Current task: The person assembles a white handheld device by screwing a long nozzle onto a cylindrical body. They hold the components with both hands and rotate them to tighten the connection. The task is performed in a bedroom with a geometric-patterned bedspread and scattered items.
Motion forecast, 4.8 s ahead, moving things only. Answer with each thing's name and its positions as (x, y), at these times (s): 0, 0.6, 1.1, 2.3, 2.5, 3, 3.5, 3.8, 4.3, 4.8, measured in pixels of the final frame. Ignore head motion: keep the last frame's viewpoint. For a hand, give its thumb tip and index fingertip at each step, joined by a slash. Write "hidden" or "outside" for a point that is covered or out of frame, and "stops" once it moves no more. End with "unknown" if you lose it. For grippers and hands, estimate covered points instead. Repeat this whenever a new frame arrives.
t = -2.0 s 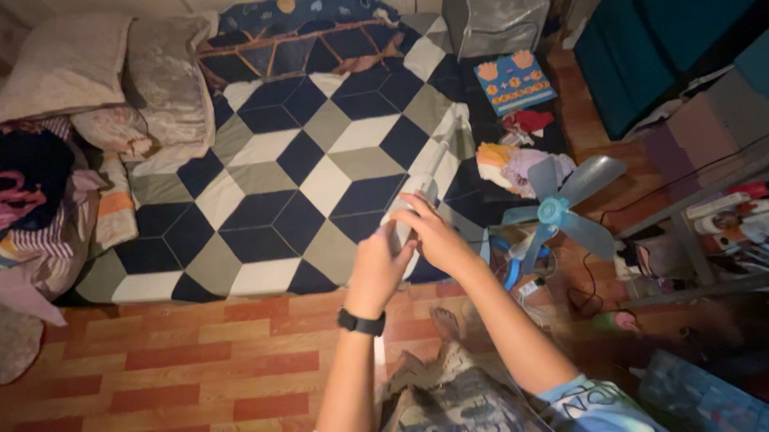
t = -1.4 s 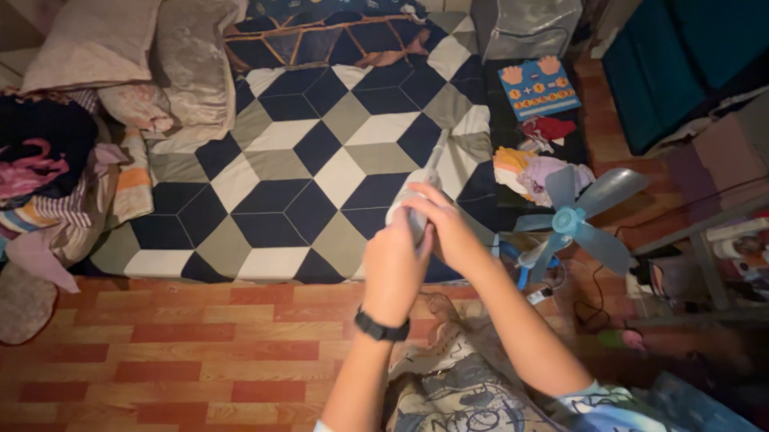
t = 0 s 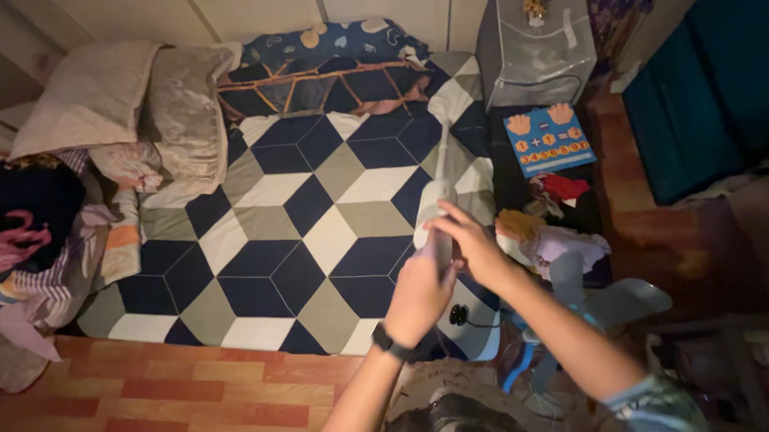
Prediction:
white handheld vacuum with long nozzle: (436, 199) (443, 145) (435, 144) (423, 147) (429, 163) (442, 128) (439, 175) (430, 159) (418, 191) (379, 210)
left hand: (460, 265)/(437, 230) (462, 192)/(446, 162) (450, 191)/(432, 159) (444, 181)/(423, 167) (457, 200)/(434, 180) (449, 154)/(440, 144) (459, 217)/(439, 195) (440, 195)/(425, 180) (430, 248)/(410, 236) (393, 264)/(374, 247)
right hand: (448, 250)/(430, 227) (455, 182)/(439, 168) (446, 179)/(432, 164) (444, 181)/(420, 164) (457, 203)/(431, 183) (448, 158)/(428, 142) (456, 218)/(433, 193) (439, 198)/(420, 178) (425, 235)/(405, 223) (395, 260)/(369, 238)

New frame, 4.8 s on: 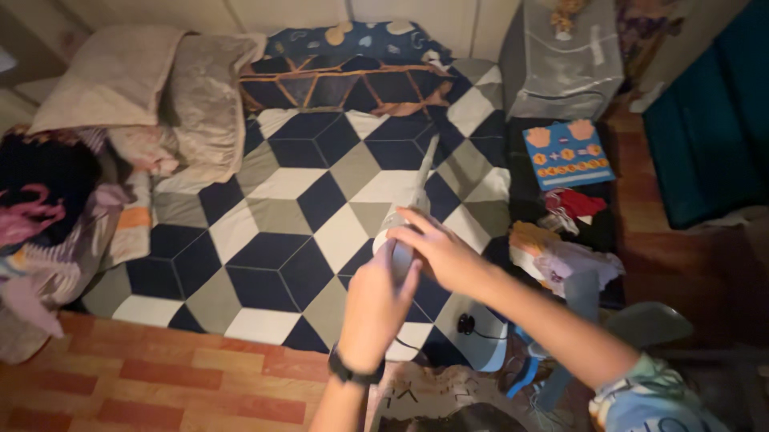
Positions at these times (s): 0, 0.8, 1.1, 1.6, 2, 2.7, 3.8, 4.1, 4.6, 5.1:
white handheld vacuum with long nozzle: (407, 209) (375, 244) (378, 246) (390, 214) (368, 212) (344, 244) (393, 272) (364, 355) (398, 309) (338, 388)
left hand: (418, 263)/(399, 245) (391, 300)/(369, 276) (382, 299)/(353, 274) (407, 263)/(393, 237) (385, 258)/(371, 234) (356, 298)/(334, 279) (398, 328)/(382, 302) outside/(318, 400) (388, 363)/(368, 331) outside/(310, 419)
right hand: (417, 260)/(393, 236) (374, 288)/(363, 263) (372, 298)/(351, 280) (409, 250)/(387, 232) (384, 255)/(366, 231) (347, 289)/(332, 269) (383, 307)/(373, 284) (330, 403)/(316, 376) (381, 336)/(368, 314) (310, 424)/(309, 391)

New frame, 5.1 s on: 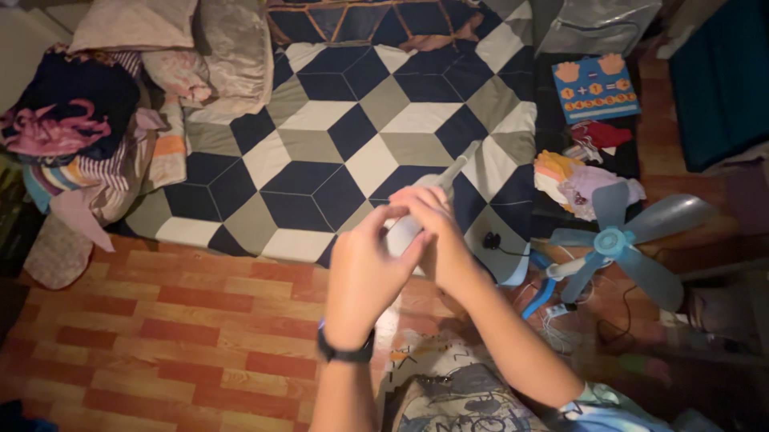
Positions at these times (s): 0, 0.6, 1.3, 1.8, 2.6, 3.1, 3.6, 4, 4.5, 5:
white handheld vacuum with long nozzle: (428, 190) (401, 204) (431, 220) (450, 224) (451, 196) (469, 203) (463, 196) (465, 158) (460, 164) (484, 145)
left hand: (432, 235)/(404, 212) (373, 239)/(354, 229) (404, 259)/(387, 240) (412, 255)/(400, 246) (420, 238)/(403, 219) (445, 243)/(430, 221) (466, 273)/(446, 228) (453, 201)/(435, 174) (452, 210)/(429, 173) (487, 202)/(469, 164)
right hand: (397, 227)/(394, 205) (384, 248)/(371, 213) (460, 199)/(454, 181) (402, 274)/(387, 235) (404, 238)/(401, 219) (426, 247)/(429, 225) (430, 260)/(429, 240) (428, 211)/(423, 192) (432, 217)/(425, 207) (467, 188)/(453, 185)

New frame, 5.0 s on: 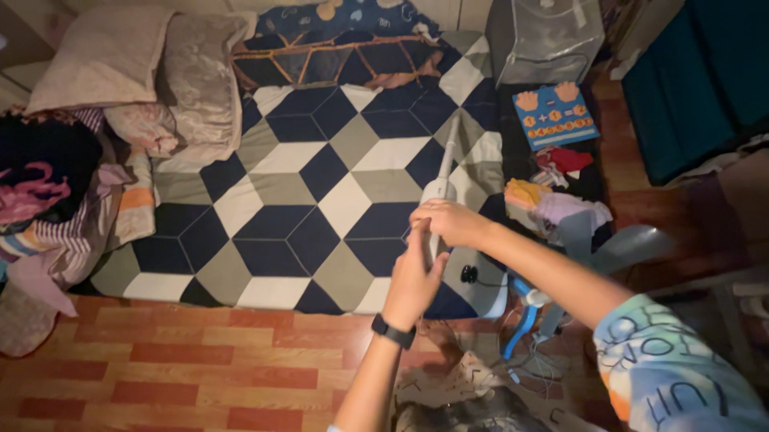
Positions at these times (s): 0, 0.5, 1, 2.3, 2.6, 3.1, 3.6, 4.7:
white handheld vacuum with long nozzle: (436, 196) (448, 163) (458, 174) (473, 148) (482, 182) (484, 152) (483, 151) (495, 126)
left hand: (445, 254)/(423, 218) (468, 206)/(444, 162) (483, 223)/(469, 186) (489, 181)/(464, 140) (490, 244)/(467, 183) (494, 207)/(478, 158) (503, 199)/(479, 155) (520, 152)/(487, 134)
right hand: (426, 237)/(412, 236) (440, 192)/(434, 187) (449, 212)/(440, 203) (468, 174)/(458, 163) (462, 223)/(451, 211) (468, 183)/(462, 176) (469, 185)/(469, 176) (488, 158)/(482, 161)

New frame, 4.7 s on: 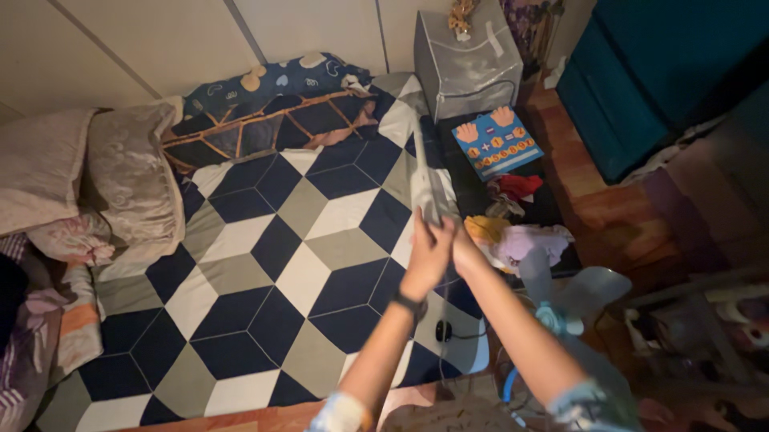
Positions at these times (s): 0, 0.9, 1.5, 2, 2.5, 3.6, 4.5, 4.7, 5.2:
white handheld vacuum with long nozzle: (425, 192) (423, 164) (425, 185) (424, 183) (412, 173) (398, 183) (412, 225) (400, 203) (418, 197)
left hand: (452, 222)/(418, 204) (424, 185)/(432, 188) (434, 216)/(437, 214) (438, 215)/(442, 213) (421, 201)/(428, 200) (411, 202)/(419, 202) (437, 270)/(423, 245) (427, 228)/(424, 219) (450, 228)/(450, 217)
right hand: (428, 222)/(425, 224) (419, 191)/(417, 186) (421, 216)/(421, 214) (434, 221)/(429, 210) (416, 201)/(417, 195) (404, 203)/(409, 191) (433, 268)/(419, 253) (415, 240)/(404, 219) (437, 238)/(426, 224)

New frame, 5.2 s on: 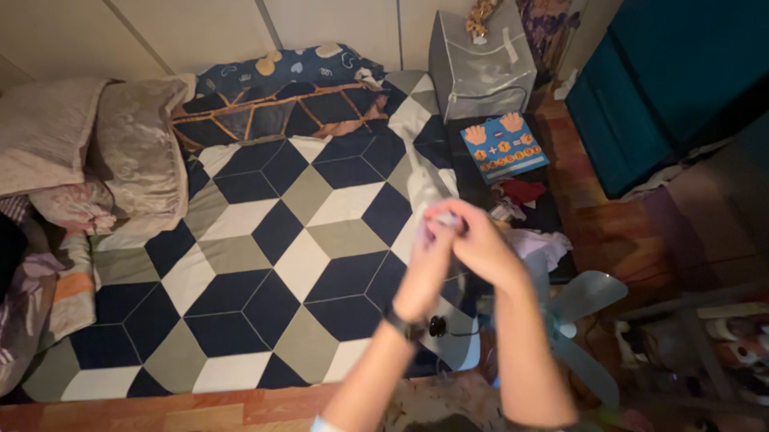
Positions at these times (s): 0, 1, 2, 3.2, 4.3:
white handheld vacuum with long nozzle: (425, 192) (441, 193) (433, 185) (437, 252) (520, 284)
left hand: (454, 224)/(455, 214) (463, 230)/(464, 215) (441, 218)/(445, 212) (439, 293)/(434, 279) (539, 333)/(534, 320)
right hand: (440, 233)/(431, 219) (445, 228)/(444, 207) (430, 215)/(439, 192) (435, 276)/(438, 253) (547, 363)/(540, 310)

